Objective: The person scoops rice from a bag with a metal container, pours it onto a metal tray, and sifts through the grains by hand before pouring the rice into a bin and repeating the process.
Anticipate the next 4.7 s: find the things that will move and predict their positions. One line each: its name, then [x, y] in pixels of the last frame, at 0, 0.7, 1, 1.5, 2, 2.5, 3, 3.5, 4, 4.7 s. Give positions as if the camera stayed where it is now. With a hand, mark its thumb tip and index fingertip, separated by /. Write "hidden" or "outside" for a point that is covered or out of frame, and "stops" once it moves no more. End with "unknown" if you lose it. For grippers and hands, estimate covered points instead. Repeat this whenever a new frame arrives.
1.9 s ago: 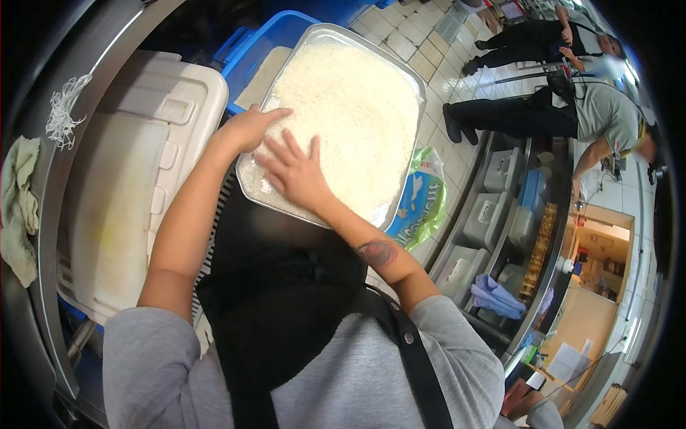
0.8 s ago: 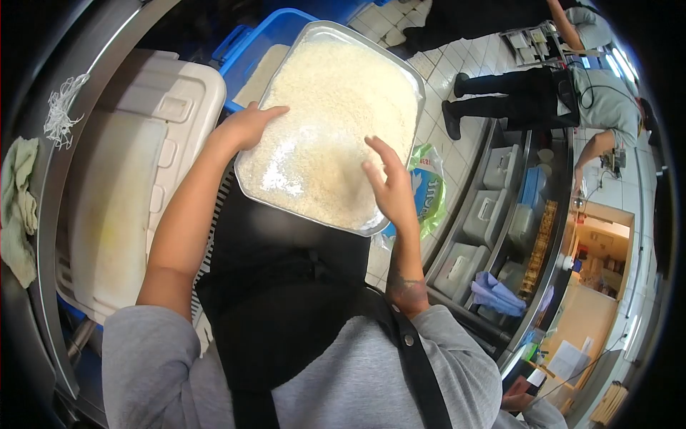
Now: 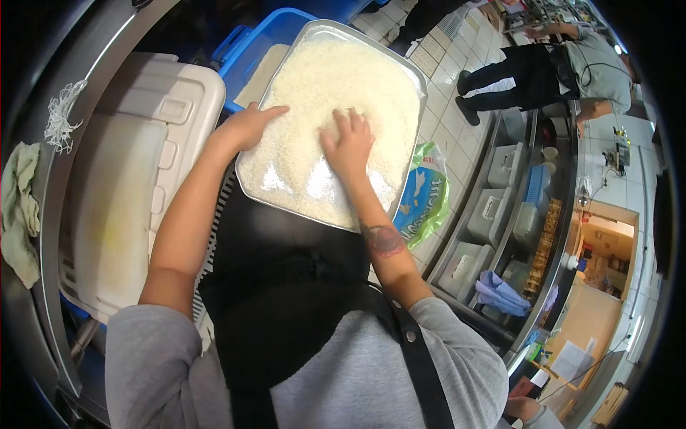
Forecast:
right hand: [325, 132]/[337, 112] [384, 151]/[385, 131] [339, 167]/[351, 147] [350, 131]/[361, 115] [385, 131]/[373, 108] [342, 154]/[340, 137] [329, 98]/[334, 79] [378, 124]/[362, 107] [389, 86]/[389, 75] [371, 92]/[353, 77]

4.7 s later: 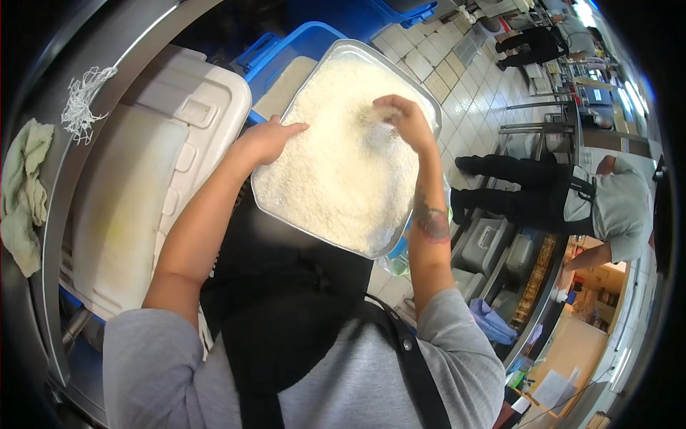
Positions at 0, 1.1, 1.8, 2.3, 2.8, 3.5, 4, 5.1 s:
left hand: [271, 137]/[303, 128] [268, 139]/[302, 128] [269, 139]/[301, 127] [271, 137]/[303, 128] [267, 140]/[302, 128] [274, 136]/[302, 127] [273, 138]/[303, 128] [278, 128]/[295, 107]
right hand: [391, 120]/[376, 104] [361, 81]/[362, 73] [372, 127]/[373, 116] [392, 94]/[383, 84] [386, 78]/[388, 80] [376, 133]/[379, 119] [400, 90]/[397, 80] [422, 164]/[430, 158]

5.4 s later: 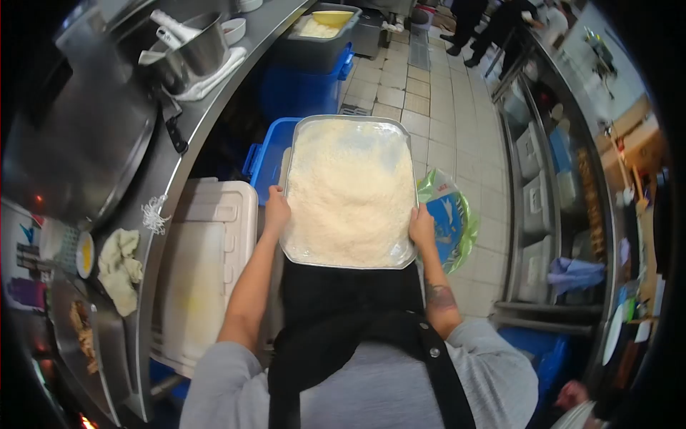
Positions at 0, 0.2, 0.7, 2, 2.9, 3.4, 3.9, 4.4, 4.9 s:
rectangular metal tray: [349, 192] [351, 205] [340, 241] [321, 209] [322, 207] [353, 180] [345, 183] stops
left hand: [281, 198]/[279, 188] [274, 212]/[275, 196] [257, 228]/[266, 222] [257, 132]/[273, 147] [255, 123]/[275, 124] [282, 202]/[290, 192] [283, 204]/[285, 195] stops
right hand: [413, 208]/[417, 208] [420, 219]/[421, 221] [414, 238]/[415, 241] [388, 254]/[377, 240] [384, 244]/[376, 230] [436, 204]/[434, 195] [402, 235]/[399, 225] [407, 211]/[408, 202] [393, 243]/[389, 233]

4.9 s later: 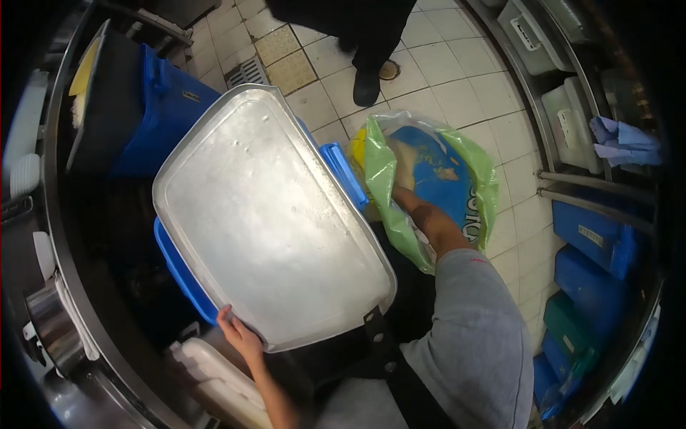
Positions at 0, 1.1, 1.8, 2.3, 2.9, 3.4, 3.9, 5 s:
rectangular metal tray: [272, 223] [276, 262] [273, 270] [278, 249] [277, 238] [279, 236] [280, 254] [261, 281]
small round metal container: hidden [420, 200] [152, 345] [427, 175] hidden hidden [420, 175] [138, 336]
left hand: [234, 319]/[227, 308] [244, 330]/[238, 320] [245, 332]/[238, 321] [245, 333]/[238, 318] [246, 334]/[238, 320] [247, 334]/[238, 319] [243, 335]/[234, 318] [222, 320]/[215, 301]
right hand: [388, 195]/[376, 184] [440, 230]/[434, 166] [206, 317]/[143, 380] [441, 183]/[449, 159] [374, 165]/[368, 154] [389, 196]/[374, 182] [434, 194]/[433, 159] [199, 317]/[122, 381]

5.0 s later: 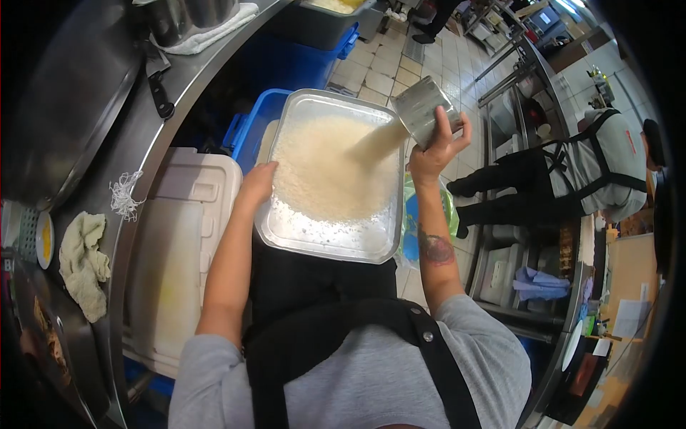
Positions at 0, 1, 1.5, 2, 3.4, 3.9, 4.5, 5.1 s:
right hand: [429, 133]/[441, 107] [360, 170]/[384, 155] [324, 215]/[321, 189] [340, 164]/[341, 152] [342, 188]/[344, 171] [368, 193]/[360, 180] [287, 192]/[282, 171] [352, 192]/[347, 179]

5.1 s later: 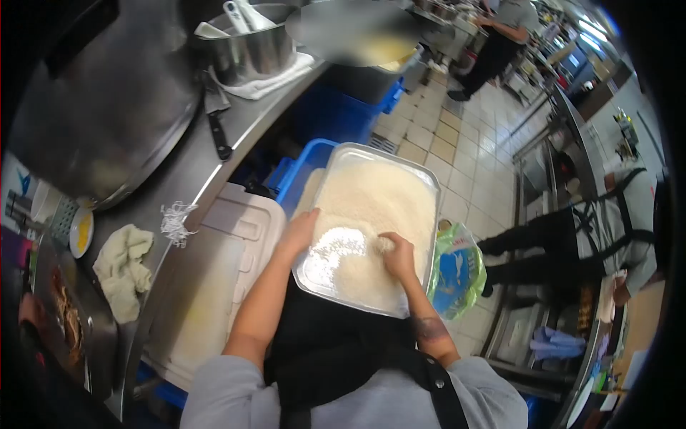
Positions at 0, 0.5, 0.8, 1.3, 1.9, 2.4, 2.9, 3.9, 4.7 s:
right hand: [386, 249]/[383, 236] [352, 286]/[352, 260] [351, 247]/[350, 228] [368, 272]/[358, 265] [334, 228]/[337, 208] [356, 214]/[355, 199] [375, 240]/[365, 222] [347, 246]/[353, 225] [384, 241]/[389, 223]

